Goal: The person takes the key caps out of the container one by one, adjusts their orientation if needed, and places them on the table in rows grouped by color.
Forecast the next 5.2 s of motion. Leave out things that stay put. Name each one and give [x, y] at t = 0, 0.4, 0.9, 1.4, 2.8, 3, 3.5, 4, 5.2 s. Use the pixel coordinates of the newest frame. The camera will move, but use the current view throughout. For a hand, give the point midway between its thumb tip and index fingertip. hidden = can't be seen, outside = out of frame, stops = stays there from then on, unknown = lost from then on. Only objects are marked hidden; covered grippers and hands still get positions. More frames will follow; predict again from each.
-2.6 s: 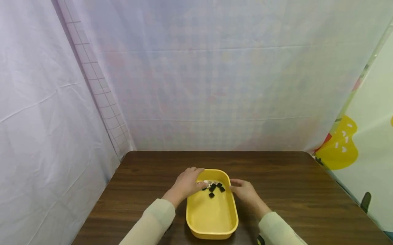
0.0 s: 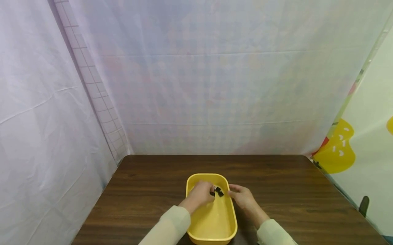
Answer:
black key cap: [212, 194] [210, 185] [194, 171] [172, 174] [174, 191] stops
left hand: [217, 194] [217, 184] [203, 171] [182, 171] [181, 189] [181, 187] [188, 177] [204, 174] [216, 186]

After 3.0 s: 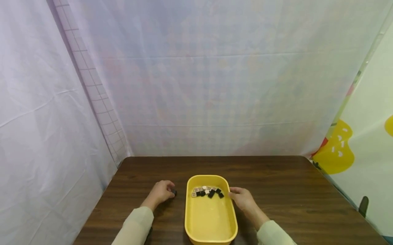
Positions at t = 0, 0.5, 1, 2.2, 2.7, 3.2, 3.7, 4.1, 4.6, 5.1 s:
black key cap: [211, 195] [211, 195] [211, 195] [211, 195] [211, 195] [212, 199] [212, 200] [212, 197] [211, 189] [202, 179]
left hand: [181, 189] [188, 178] [204, 175] [216, 187] [215, 195] [217, 197] [216, 200] [217, 196] [216, 189] [211, 178]

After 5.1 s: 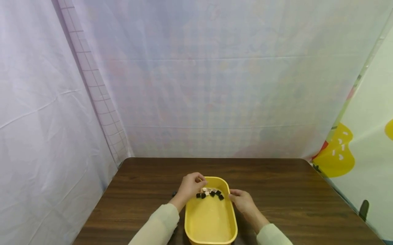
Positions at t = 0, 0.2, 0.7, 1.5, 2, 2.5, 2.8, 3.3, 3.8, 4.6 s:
black key cap: [202, 180] [196, 177] [172, 182] [171, 193] stops
left hand: [211, 179] [205, 175] [182, 179] [177, 192] [177, 192] [182, 182] [196, 179] [209, 184] [212, 186] [210, 196]

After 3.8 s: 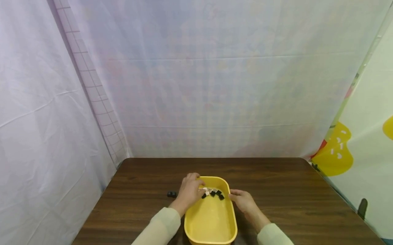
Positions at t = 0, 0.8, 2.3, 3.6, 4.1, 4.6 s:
black key cap: [204, 196] [206, 197] [186, 177] [165, 193] stops
left hand: [211, 186] [209, 195] [195, 176] [172, 192] [173, 191] [178, 181]

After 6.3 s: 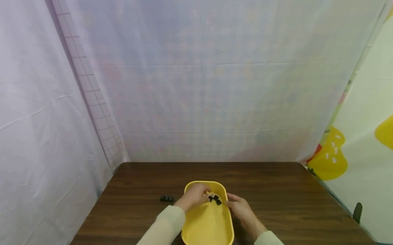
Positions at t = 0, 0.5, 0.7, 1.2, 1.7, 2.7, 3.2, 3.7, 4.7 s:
black key cap: [211, 199] [210, 201] [210, 201] [210, 201] [212, 201] [208, 194] [204, 189] [180, 180] [155, 196]
left hand: [215, 193] [214, 199] [215, 199] [217, 200] [217, 200] [212, 192] [212, 187] [188, 178] [162, 195]

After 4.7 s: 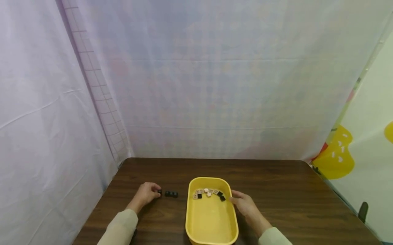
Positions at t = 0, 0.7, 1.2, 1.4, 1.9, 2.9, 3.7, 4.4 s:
left hand: [167, 190] [170, 191] [170, 186] [177, 181] [212, 177] [225, 199] [225, 203] [224, 198]

